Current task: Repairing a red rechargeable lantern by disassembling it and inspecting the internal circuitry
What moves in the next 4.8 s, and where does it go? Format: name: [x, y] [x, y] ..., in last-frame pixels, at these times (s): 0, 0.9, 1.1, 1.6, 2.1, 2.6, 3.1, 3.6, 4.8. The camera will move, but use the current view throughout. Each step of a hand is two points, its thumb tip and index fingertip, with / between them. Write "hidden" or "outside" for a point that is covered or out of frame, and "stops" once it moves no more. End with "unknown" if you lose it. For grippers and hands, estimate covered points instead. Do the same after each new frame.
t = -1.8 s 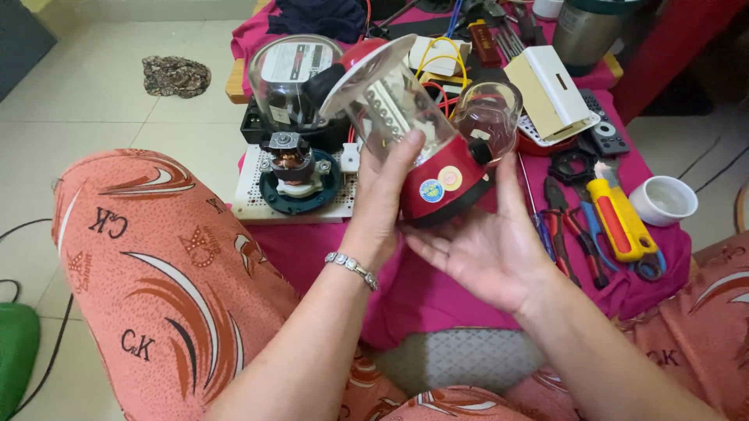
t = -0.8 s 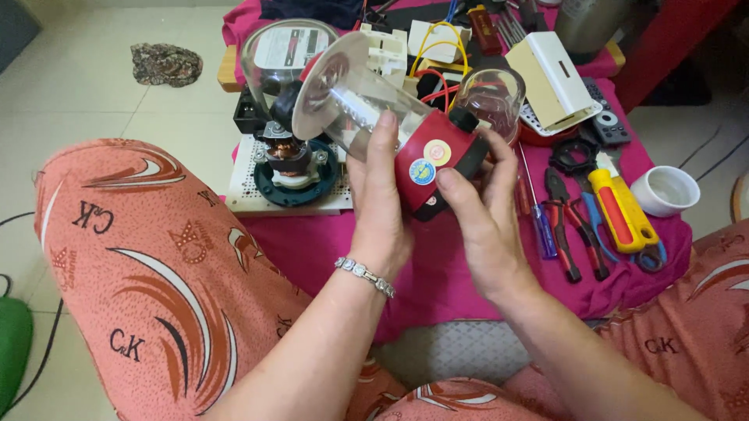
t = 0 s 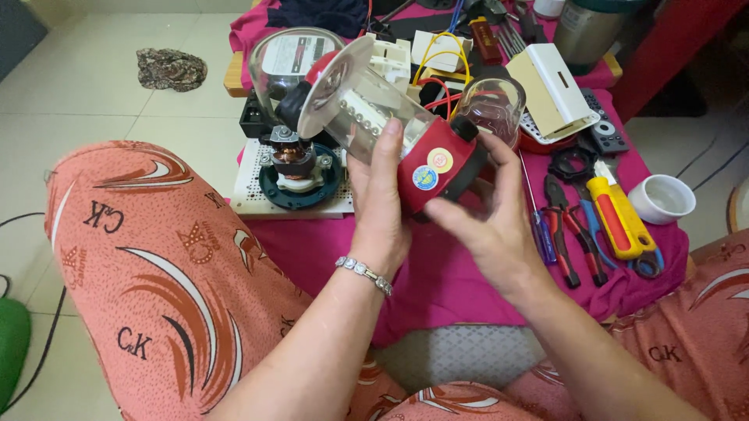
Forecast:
red rechargeable lantern: [396, 131] [394, 128] [393, 129] [401, 131] [400, 130] [395, 126] [391, 126] [392, 129] [400, 112]
black round base cap: [461, 180] [452, 192] [451, 193] [456, 200] [455, 194] [453, 193] [459, 190] [463, 188] [477, 200]
left hand: [390, 130]/[384, 115] [389, 129]/[386, 111] [387, 129]/[387, 114] [404, 118]/[382, 115] [394, 130]/[389, 114] [388, 129]/[384, 110] [381, 129]/[379, 108] [380, 133]/[382, 114] [349, 113]/[420, 101]
right hand: [436, 212]/[479, 135] [457, 189]/[466, 145] [462, 190]/[485, 134] [458, 176]/[458, 153] [461, 190]/[493, 146] [495, 175]/[486, 142] [444, 215]/[478, 132] [447, 211]/[475, 136] [520, 176]/[477, 177]

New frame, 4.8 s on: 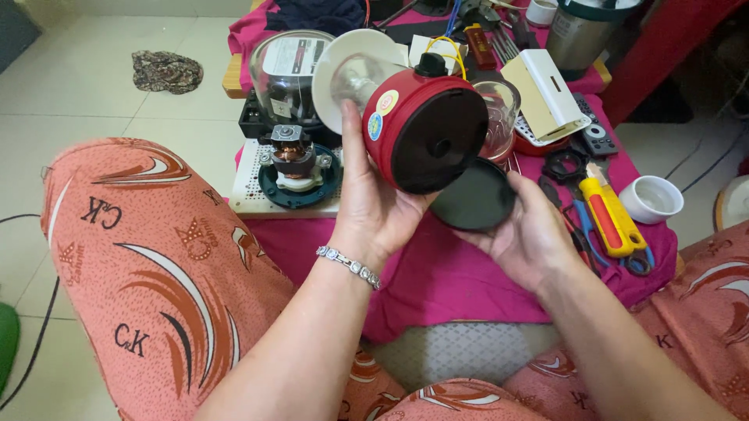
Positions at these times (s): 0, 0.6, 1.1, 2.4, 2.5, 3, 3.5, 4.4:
red rechargeable lantern: [398, 108] [404, 109] [389, 105] [381, 107] [380, 107] [376, 106] [373, 108] [343, 95]
black round base cap: [473, 196] [459, 233] stops
clear jar with red base: [497, 123] [497, 123] [497, 123] [497, 123] [497, 123] [497, 123] [478, 123] [524, 111]
black inner base plate: [439, 140] [435, 185] [425, 170] [416, 168] [416, 169] [413, 168] [411, 178] [394, 157]
yellow and red utility knife: [605, 216] [605, 216] [605, 216] [605, 216] [605, 216] [590, 209] [594, 215] [594, 215]
left hand: [347, 107]/[417, 98] [362, 85]/[404, 102] [344, 104]/[393, 106] [341, 105]/[388, 104] [342, 107]/[385, 105] [341, 107]/[379, 102] [363, 94]/[343, 92] [312, 97]/[338, 81]
right hand: [514, 173]/[472, 175] [488, 200]/[498, 183] [557, 201]/[554, 196] [626, 199]/[622, 199] [629, 213]/[631, 214] [577, 221]/[614, 206] [448, 160]/[519, 97] [508, 140]/[565, 95]

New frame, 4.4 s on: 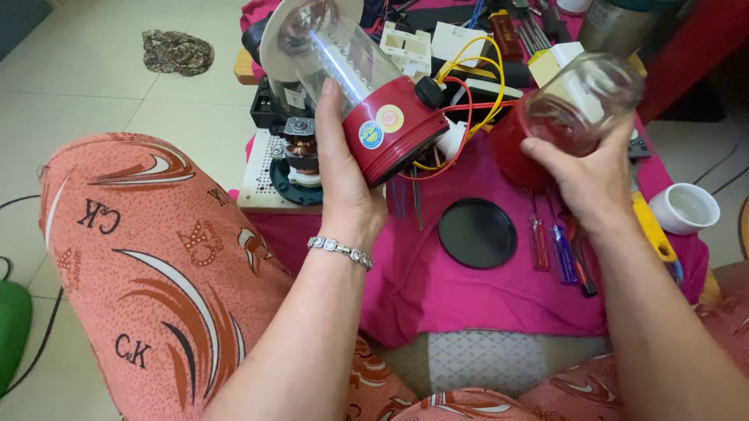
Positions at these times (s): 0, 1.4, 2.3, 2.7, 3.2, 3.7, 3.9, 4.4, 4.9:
red rechargeable lantern: [360, 91] [372, 96] [378, 92] [390, 100] [405, 119] [411, 131] [408, 136] [409, 138] [420, 127]
clear jar with red base: [564, 120] [497, 143] stops
orange screwdriver: hidden hidden hidden hidden [558, 162] [570, 192] [539, 207] [499, 223] [488, 249]
black inner base plate: [412, 160] [418, 172] hidden hidden hidden [442, 201] [445, 194] [444, 179] [452, 194]
left hand: [326, 94]/[355, 74] [353, 93]/[347, 84] [350, 97]/[366, 84] [371, 98]/[373, 78] [388, 118]/[386, 98] [403, 134]/[395, 103] [417, 125]/[377, 112] [395, 121]/[409, 127] [407, 131]/[424, 136]
right hand: [535, 145]/[603, 98] [525, 146]/[523, 151] [529, 163]/[534, 148] [528, 162]/[529, 168] [567, 164]/[554, 166] [572, 208]/[565, 183] [529, 212]/[521, 190] [495, 198]/[481, 184] [504, 174]/[464, 188]

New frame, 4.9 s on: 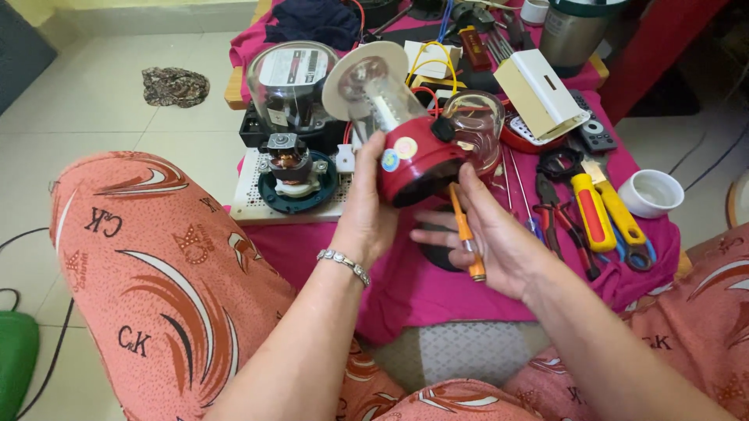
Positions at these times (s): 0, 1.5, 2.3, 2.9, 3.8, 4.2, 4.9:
red rechargeable lantern: [393, 125] [377, 126] [368, 123] [389, 112] [376, 117] [373, 116] [369, 110]
orange screwdriver: [465, 229] [472, 205] [457, 202] [446, 197] [431, 198] [428, 200] [422, 195]
black inner base plate: [427, 182] [413, 152] [398, 147] [428, 173] [418, 175] stops
left hand: [380, 129]/[399, 134] [341, 122]/[391, 130] [326, 121]/[386, 127] [364, 114]/[392, 121] [356, 117]/[382, 124] [351, 117]/[377, 128] [353, 115]/[366, 118]
right hand: [466, 157]/[441, 179] [464, 168]/[450, 156] [451, 188]/[444, 166] [447, 201]/[439, 184] [428, 203]/[423, 223] [424, 209]/[424, 236] [422, 206]/[415, 215]

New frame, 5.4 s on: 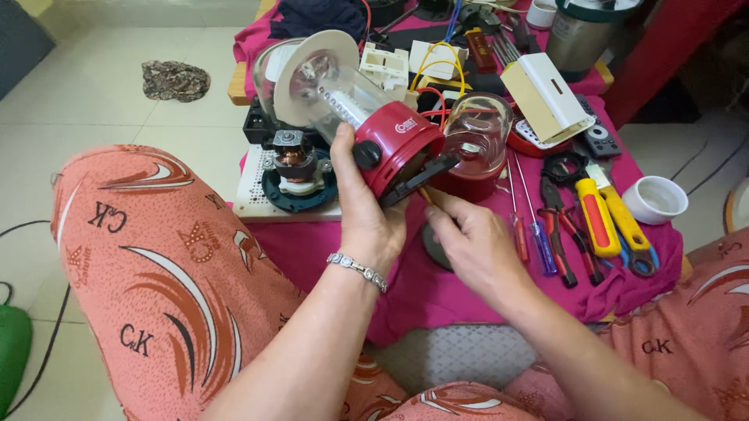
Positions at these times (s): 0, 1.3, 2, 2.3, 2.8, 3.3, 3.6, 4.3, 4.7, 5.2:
red rechargeable lantern: [364, 117] [359, 121] [383, 109] [396, 112] [386, 108] [365, 103] [366, 101] [364, 103] [361, 105] [367, 107]
orange screwdriver: [429, 201] [454, 223] [508, 198] [531, 187] stops
black inner base plate: [420, 180] [417, 175] [432, 183] [442, 198] [448, 205] [448, 212] [446, 226] [458, 223] [472, 219] [474, 232]
black battery pack: hidden hidden hidden hidden [438, 197] [438, 202] [437, 213] [448, 211] [458, 207] [461, 223]
small brown circuit board: hidden hidden hidden hidden [429, 179] [415, 172] [420, 176] [430, 178] [429, 176] [435, 181]
left hand: [342, 120]/[372, 127] [345, 120]/[358, 122] [364, 129]/[379, 103] [391, 138]/[384, 111] [365, 126]/[384, 109] [335, 122]/[386, 113] [338, 121]/[383, 111] [331, 118]/[378, 100] [326, 119]/[380, 103] [336, 106]/[381, 105]
right hand: [428, 210]/[423, 226] [459, 234]/[440, 208] [500, 171]/[475, 171] [476, 176]/[440, 169] [475, 190]/[440, 176] [478, 191]/[441, 177] [470, 191]/[433, 179] [475, 188]/[444, 181] [486, 186]/[463, 188] [473, 197]/[474, 192]

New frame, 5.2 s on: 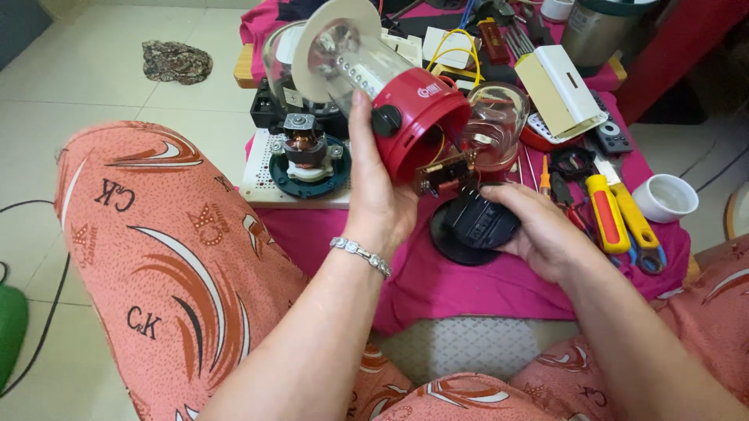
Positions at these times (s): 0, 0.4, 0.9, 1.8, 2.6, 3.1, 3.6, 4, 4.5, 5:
red rechargeable lantern: [384, 91] [386, 100] [387, 102] [380, 92] [390, 107] [401, 120] [398, 124] [403, 128] stops
black inner base plate: [486, 226] [469, 234] [464, 236] stops
black battery pack: [473, 216] [464, 223] [462, 223] [502, 188] [464, 227] stops
small brown circuit board: [446, 173] [447, 180] [449, 189] [457, 173] [454, 184] [458, 190] [442, 191] [459, 195] [463, 199] [449, 194]
left hand: [353, 88]/[397, 91] [368, 99]/[387, 100] [364, 101]/[387, 104] [353, 105]/[396, 94] [367, 96]/[387, 104] [371, 108]/[412, 110] [376, 104]/[413, 109] [377, 107]/[417, 118] [356, 105]/[412, 115] [356, 108]/[417, 116]
right hand: [485, 190]/[485, 185] [480, 198]/[481, 194] [463, 259]/[478, 201] [507, 222]/[519, 155] [463, 226]/[488, 167] [438, 218]/[481, 160] [446, 206]/[449, 190] [477, 182]/[470, 182] [474, 184]/[469, 189] [458, 196]/[454, 192]

